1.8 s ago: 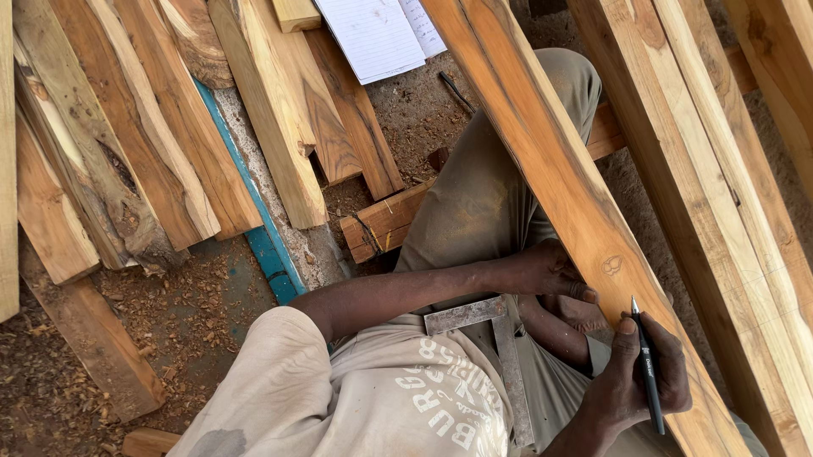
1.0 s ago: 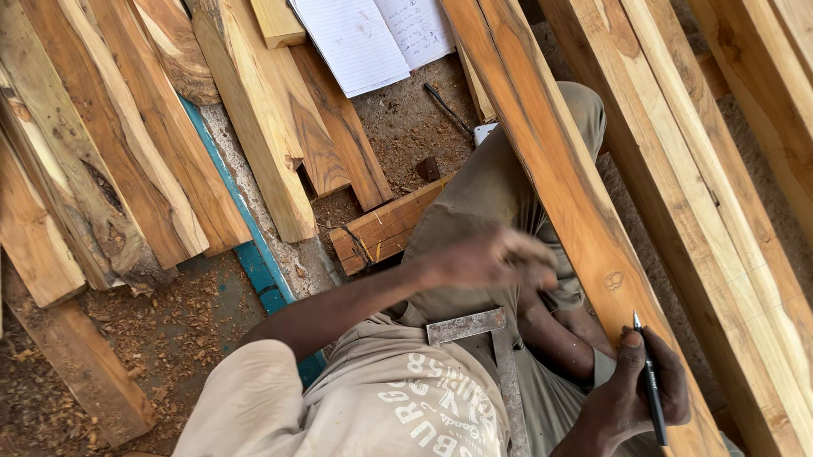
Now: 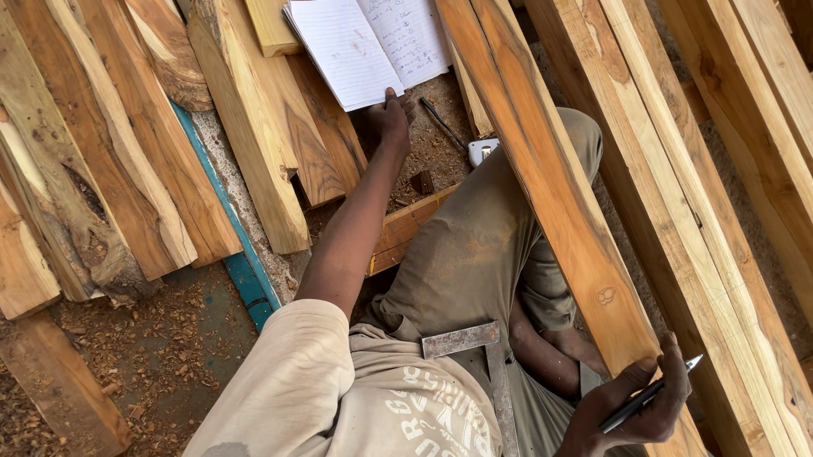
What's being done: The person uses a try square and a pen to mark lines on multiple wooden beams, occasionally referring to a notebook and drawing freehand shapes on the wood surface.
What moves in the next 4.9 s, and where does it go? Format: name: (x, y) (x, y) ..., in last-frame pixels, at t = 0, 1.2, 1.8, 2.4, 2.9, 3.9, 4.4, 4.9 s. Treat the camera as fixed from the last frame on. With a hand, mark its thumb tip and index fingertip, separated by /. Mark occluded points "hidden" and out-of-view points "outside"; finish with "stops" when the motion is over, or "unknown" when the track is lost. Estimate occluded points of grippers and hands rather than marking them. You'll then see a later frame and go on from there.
long orange-brown plank with dark grain: (592, 260) (525, 187) (525, 187) (525, 187) (525, 187) (525, 187) (525, 187) (571, 299)
black pen: (650, 394) (428, 61) (419, 62) (385, 86) (380, 86) (416, 65) (354, 147) outside
left hand: (390, 76)/(397, 83) (139, 147)/(116, 124) (141, 160)/(120, 138) (139, 162)/(126, 143) (141, 135)/(124, 118) (137, 141)/(126, 125) unknown
right hand: (651, 366)/(665, 351) (411, 51)/(410, 53) (402, 52)/(399, 59) (363, 74)/(360, 80) (354, 83)/(352, 87) (405, 55)/(408, 66) (325, 127)/(320, 128) (671, 421)/(689, 419)

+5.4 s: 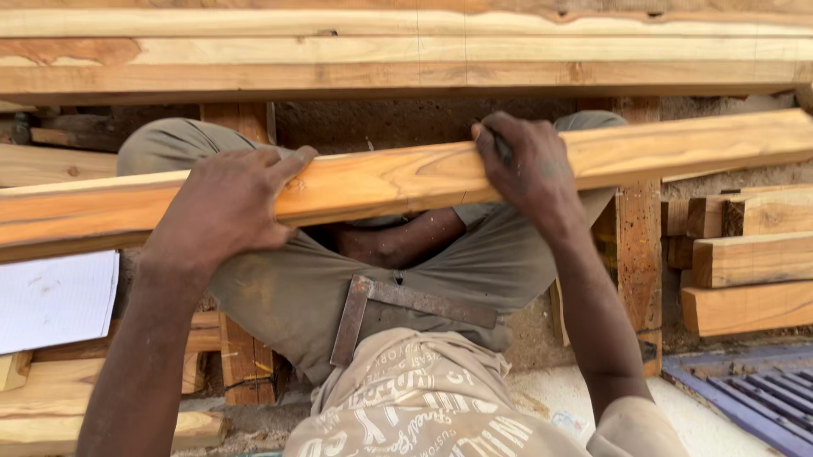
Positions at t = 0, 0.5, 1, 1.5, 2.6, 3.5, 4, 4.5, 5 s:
long orange-brown plank with dark grain: (375, 182) (347, 188) (354, 171) (334, 168) (315, 183) (302, 182) stops
black pen: (500, 146) (453, 218) (392, 221) (401, 214) (368, 228) (392, 214) (389, 213) (384, 211) (371, 218)
left hand: (279, 230)/(302, 145) (244, 213)/(280, 149) (251, 184)/(287, 137) (263, 182)/(288, 143) (236, 190)/(261, 143) (232, 189)/(228, 174) (102, 216)/(31, 220) (117, 218)/(40, 216) (109, 228)/(43, 218)
right hand: (478, 127)/(477, 133) (417, 200)/(418, 170) (354, 212)/(351, 201) (364, 206)/(357, 197) (325, 212)/(323, 202) (352, 202)/(351, 197) (348, 201)/(347, 198) (342, 201)/(346, 196) (331, 206)/(331, 197)

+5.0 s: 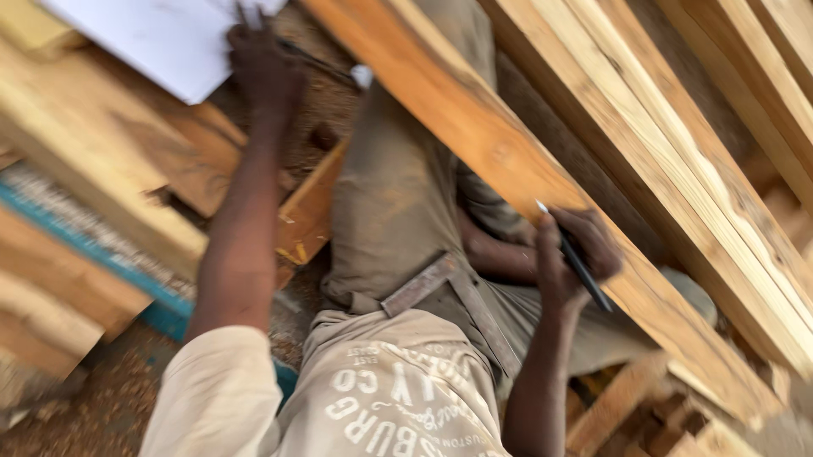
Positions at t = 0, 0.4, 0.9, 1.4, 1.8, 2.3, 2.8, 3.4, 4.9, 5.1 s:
black pen: (574, 258) (573, 260) (580, 263) (586, 270) (600, 271) (599, 272) (604, 272) (610, 271) (615, 270) (618, 265)
left hand: (289, 60)/(256, 8) (290, 64)/(261, 9) (286, 61)/(258, 7) (285, 63)/(249, 7) (314, 69)/(275, 12) (297, 67)/(266, 13) (291, 65)/(259, 17) (291, 65)/(252, 17) (355, 86)/(348, 63) (422, 129)/(395, 88)
right hand: (548, 221)/(553, 214) (550, 219)/(557, 212) (558, 218)/(561, 214) (559, 226)/(559, 224) (571, 239)/(571, 229) (573, 229)/(579, 225) (583, 230)/(589, 226) (587, 228)/(590, 223) (595, 222)/(600, 220) (602, 223)/(607, 220)

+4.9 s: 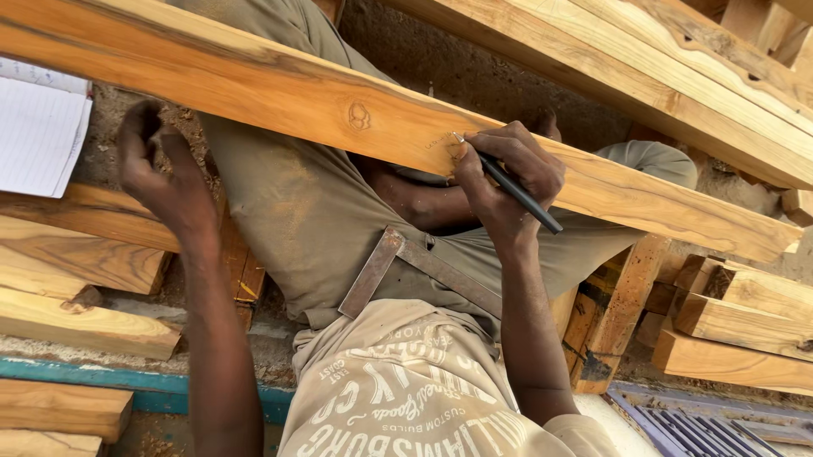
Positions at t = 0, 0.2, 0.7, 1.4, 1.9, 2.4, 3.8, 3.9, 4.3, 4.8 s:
long orange-brown plank with dark grain: (409, 129) (409, 129) (409, 129) (409, 129) (422, 124) (483, 130) (464, 123) (462, 120) (453, 130) (454, 128)
black pen: (509, 185) (510, 178) (513, 184) (537, 199) (625, 168) (641, 141) (566, 199) (558, 210) (586, 219) (577, 203)
metal try square: (418, 258) (418, 258) (418, 258) (418, 258) (433, 247) (502, 140) (505, 135) (504, 134) (496, 138) (503, 136)
left hand: (169, 131)/(154, 107) (235, 150)/(194, 116) (248, 154)/(190, 114) (317, 205)/(289, 186) (409, 269)/(391, 242) (503, 112)/(527, 73) (526, 95)/(525, 72) (525, 95)/(523, 71) (513, 101)/(515, 73) (514, 106)/(520, 73)
right hand: (466, 146)/(470, 140) (473, 142)/(476, 136) (477, 150)/(479, 145) (500, 157)/(501, 158) (632, 124)/(620, 138) (647, 105)/(635, 127) (555, 189)/(563, 160) (551, 198)/(553, 173) (574, 201)/(575, 175) (567, 187)/(569, 164)

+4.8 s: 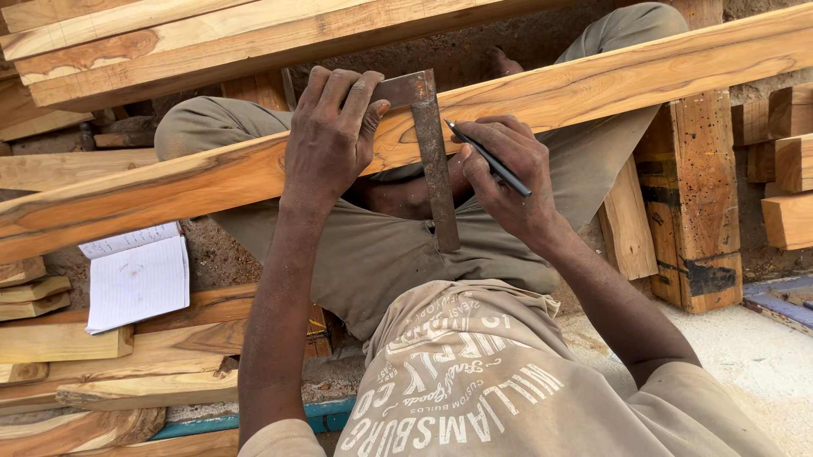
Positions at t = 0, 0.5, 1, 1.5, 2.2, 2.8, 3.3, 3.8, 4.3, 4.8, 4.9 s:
long orange-brown plank with dark grain: (396, 137) (395, 136) (388, 143) (346, 147) (346, 145) (345, 146) (343, 179) (280, 195) (306, 186) (356, 199) (396, 187)
black pen: (489, 159) (482, 183) (515, 179) (462, 174) (423, 173) (437, 136) (480, 114) (423, 145) hidden hidden hidden
metal try square: (428, 124) (426, 125) (420, 133) (362, 141) (361, 143) (361, 143) (365, 180) (226, 225) (227, 224) (322, 226) (380, 219)
left hand: (389, 105)/(376, 77) (389, 107)/(376, 77) (381, 114)/(370, 82) (316, 111)/(312, 92) (339, 113)/(319, 85) (336, 113)/(318, 85) (359, 212)/(337, 118) (229, 249)/(196, 156) (221, 246)/(195, 151) (327, 245)/(294, 154) (376, 244)/(351, 148)
right hand: (468, 149)/(461, 127) (462, 168)/(454, 151) (489, 168)/(475, 157) (444, 170)/(430, 148) (402, 166)/(396, 146) (394, 135)/(398, 132) (438, 177)/(442, 176) (405, 147)/(406, 136) unknown

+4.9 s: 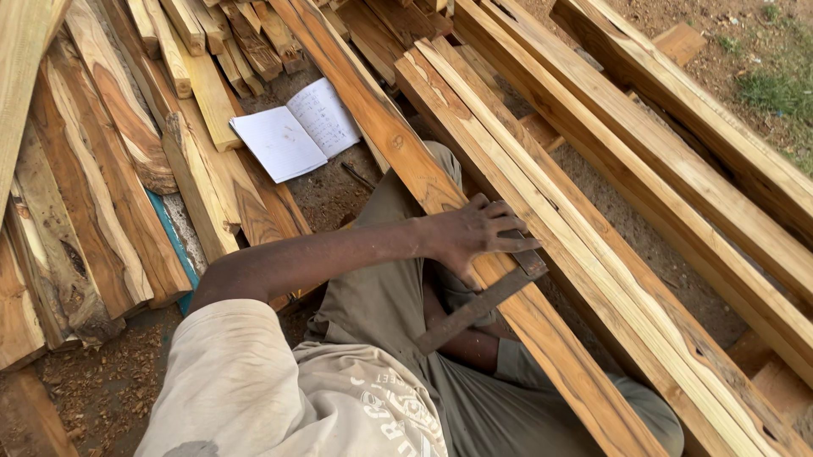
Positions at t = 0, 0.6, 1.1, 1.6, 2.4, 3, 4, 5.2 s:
long orange-brown plank with dark grain: (514, 292) (585, 288) (602, 314) (611, 312) (606, 296) (601, 290) (604, 300) (609, 304)
metal try square: (503, 288) outside outside outside outside outside outside outside
left hand: (465, 295)/(537, 248) (616, 446)/(732, 440) (618, 444)/(720, 440) (638, 449)/(732, 439) (641, 446)/(724, 436) (639, 447)/(728, 441) outside outside
right hand: (728, 390)/(734, 391) outside outside outside outside outside outside outside

